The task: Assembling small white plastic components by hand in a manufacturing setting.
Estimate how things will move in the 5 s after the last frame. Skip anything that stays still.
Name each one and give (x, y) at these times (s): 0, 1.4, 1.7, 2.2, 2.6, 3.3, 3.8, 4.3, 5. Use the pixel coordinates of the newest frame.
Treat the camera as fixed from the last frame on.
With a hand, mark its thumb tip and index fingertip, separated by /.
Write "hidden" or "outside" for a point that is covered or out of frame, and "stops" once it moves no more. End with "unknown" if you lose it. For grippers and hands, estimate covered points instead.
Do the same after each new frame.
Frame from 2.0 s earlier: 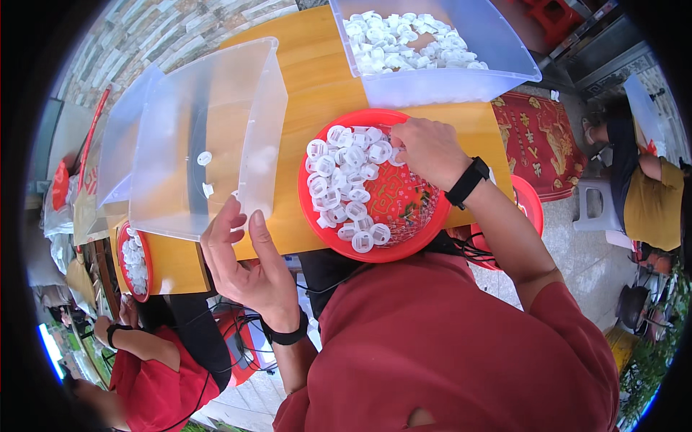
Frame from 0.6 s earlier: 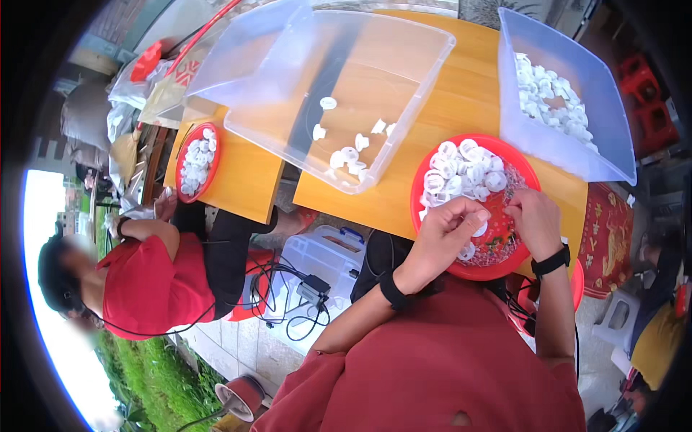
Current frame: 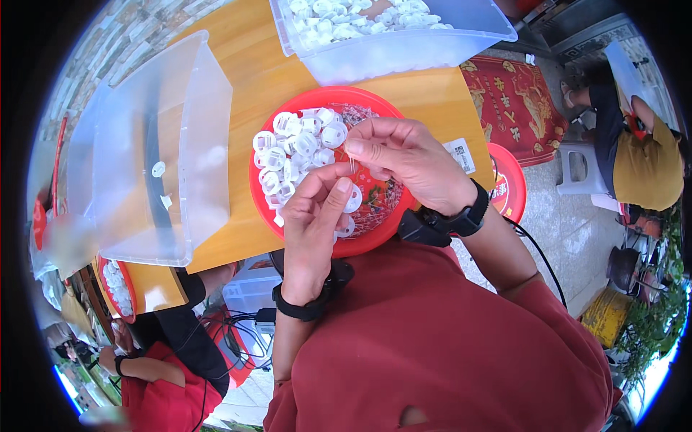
white round plastic cap: (350, 199) (321, 183) (340, 196) (338, 177) (323, 179) (322, 176) (322, 178) (313, 181) (313, 181)
small clear LED with wire legs: (351, 162) (347, 176) (332, 181) hidden hidden (337, 185) (333, 184) (329, 181) (329, 179)
left hand: (346, 179)/(351, 167) (329, 197)/(311, 159) (340, 203)/(302, 146) (345, 195)/(323, 159) (324, 193)/(306, 154) (318, 192)/(310, 170) (321, 196)/(311, 177) (323, 195)/(309, 182) (322, 192)/(306, 182)
right hand: (354, 150)/(347, 154) (362, 180)/(364, 174) (346, 185)/(346, 183) (355, 171)/(348, 173) (343, 179)/(342, 178) (351, 194)/(357, 187) (348, 192)/(353, 187) (346, 190)/(352, 193) (347, 184)/(350, 192)

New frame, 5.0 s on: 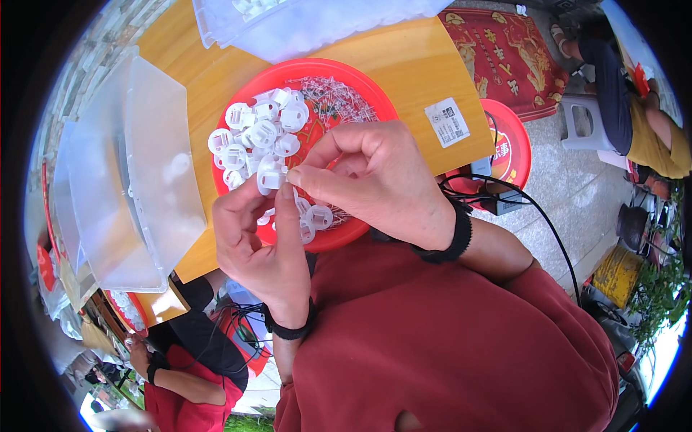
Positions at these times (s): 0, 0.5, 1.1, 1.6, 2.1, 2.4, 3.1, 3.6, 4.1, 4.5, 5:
white round plastic cap: (271, 177) (273, 178) (277, 176) (274, 177) (284, 176) (286, 175) (285, 175) (285, 172) (291, 174) (297, 171) (303, 169)
small clear LED with wire legs: (285, 174) (286, 174) (287, 172) (287, 173) (299, 179) (298, 174) (296, 176) (301, 169) (303, 174) (311, 172) (316, 168)
left hand: (284, 187)/(263, 181) (288, 189)/(269, 182) (287, 188)/(271, 181) (290, 190)/(269, 181) (287, 192)/(275, 180) (287, 190)/(278, 178) (283, 191)/(274, 173) (283, 185)/(280, 170) (288, 190)/(277, 172) (291, 189)/(284, 169) (303, 186)/(296, 173)
right hand: (305, 178)/(315, 183) (302, 178)/(315, 173) (301, 178)/(321, 174) (303, 179)/(319, 171) (313, 187)/(319, 179) (318, 180)/(323, 173) (315, 192)/(311, 174) (321, 184)/(318, 168) (322, 188)/(321, 173) (328, 188)/(328, 169) (331, 180)/(333, 165)

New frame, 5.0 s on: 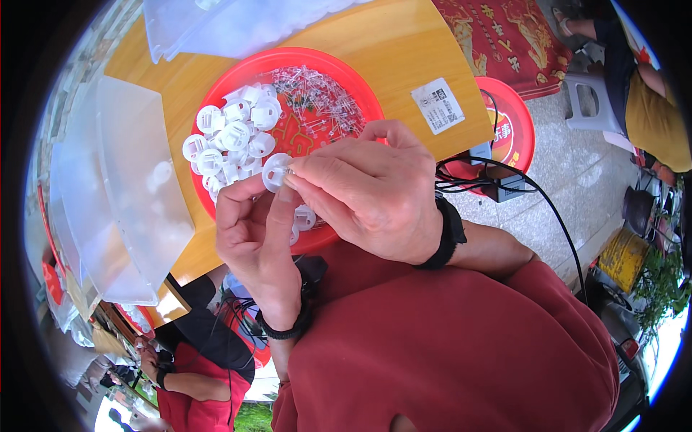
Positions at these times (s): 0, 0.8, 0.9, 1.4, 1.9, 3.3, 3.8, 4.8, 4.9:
white round plastic cap: (277, 172) (275, 184) (274, 189) (268, 199) (265, 211) (233, 255) (117, 307) hidden hidden
small clear LED with wire legs: (288, 172) (289, 196) (288, 201) (283, 213) (279, 222) hidden hidden hidden hidden
left hand: (278, 190)/(270, 177) (274, 198)/(256, 178) (271, 204)/(248, 183) (263, 212)/(240, 192) (260, 215)/(244, 201) (252, 263)/(226, 253) (123, 312)/(118, 307) (212, 255)/(202, 252) (225, 246)/(215, 240)
right hand: (306, 183)/(303, 169) (297, 208)/(269, 172) (294, 217)/(267, 179) (298, 227)/(264, 192) (289, 231)/(258, 201) (281, 195)/(246, 172) (292, 190)/(272, 175) (242, 109)/(236, 107) (247, 108)/(242, 106)

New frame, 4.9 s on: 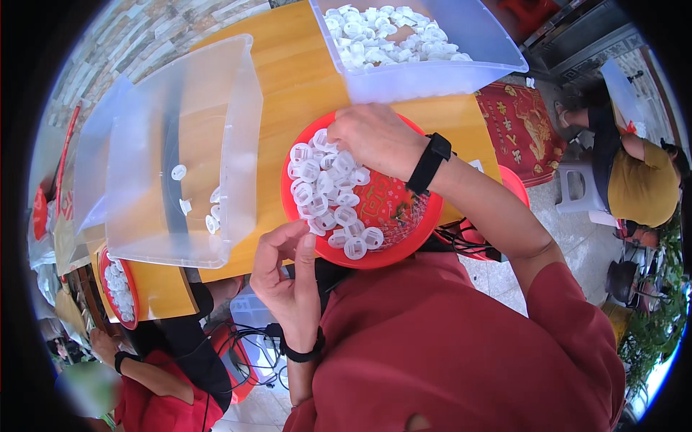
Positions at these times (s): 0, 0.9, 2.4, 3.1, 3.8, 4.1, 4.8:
white round plastic cap: (317, 226) (331, 226) (369, 238) (354, 210) (377, 205) (380, 198) (368, 194)
small clear LED with wire legs: hidden hidden (380, 207) (388, 190) (370, 185) (373, 179) (369, 187)
left hand: (311, 236)/(301, 229) (327, 220)/(334, 204) (372, 213)/(384, 224) (359, 206)/(366, 184) (385, 216)/(354, 171) (392, 215)/(365, 169) (371, 205)/(359, 181)
right hand: (345, 142)/(340, 138) (407, 161)/(407, 159) (393, 203)/(382, 194) (403, 190)/(400, 184) (379, 186)/(374, 180) (385, 182)/(376, 180) (385, 190)/(372, 186)

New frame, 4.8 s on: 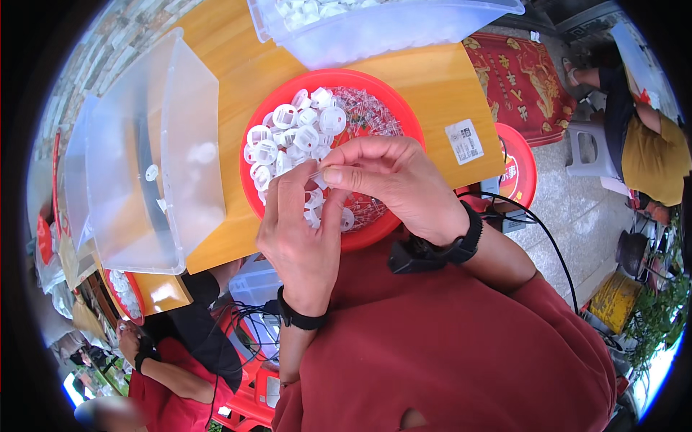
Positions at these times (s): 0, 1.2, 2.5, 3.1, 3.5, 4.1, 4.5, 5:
white round plastic cap: (321, 178) (324, 172) (301, 163) (300, 167) (294, 169) (291, 172) (296, 173) (312, 190)
small clear LED with wire legs: (317, 173) (327, 153) (318, 150) (319, 168) (316, 169) (316, 174) (318, 183) (333, 203)
left hand: (333, 187)/(312, 163) (327, 189)/(305, 150) (303, 183)/(296, 163) (300, 182)/(295, 169) (309, 185)/(291, 172) (311, 186)/(290, 172) (314, 194)/(282, 176) (323, 208)/(299, 188)
right hand: (335, 175)/(323, 170) (336, 164)/(327, 153) (330, 162)/(327, 150) (333, 179)/(342, 170) (333, 181)/(339, 171) (338, 183)/(343, 180) (331, 194)/(322, 155) (337, 220)/(327, 178)

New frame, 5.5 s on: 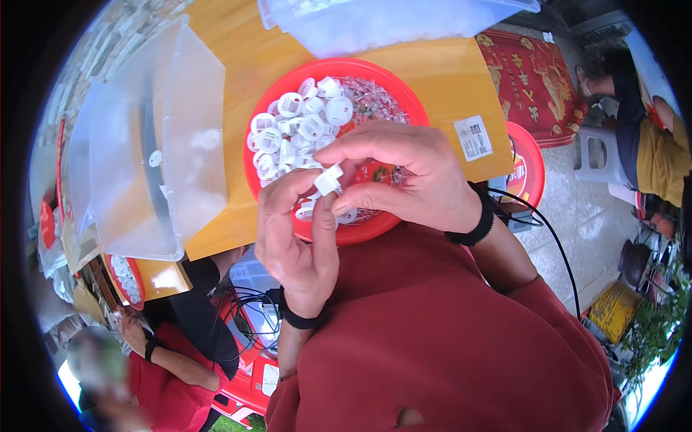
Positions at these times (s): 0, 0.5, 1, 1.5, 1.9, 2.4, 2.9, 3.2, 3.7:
white round plastic cap: (329, 179) (374, 169) (354, 182) (169, 169) (169, 169) (169, 169) hidden hidden hidden
white round plastic cap: hidden hidden hidden hidden (358, 144) (349, 146) (324, 174) (298, 181) (318, 185)
left hand: (326, 194)/(309, 174) (362, 191)/(353, 162) (345, 202)/(331, 177) (140, 209)/(119, 207) (284, 197)/(260, 189) (355, 180)/(337, 142) (318, 178)/(318, 156) (292, 191)/(285, 156) (308, 198)/(311, 200)
right hand: (339, 204)/(327, 163) (384, 186)/(374, 149) (361, 201)/(347, 162) (378, 124)/(383, 115) (361, 153)/(354, 134) (354, 145)/(329, 123) (368, 180)/(353, 150) (418, 114)/(418, 111) (391, 127)/(396, 128)

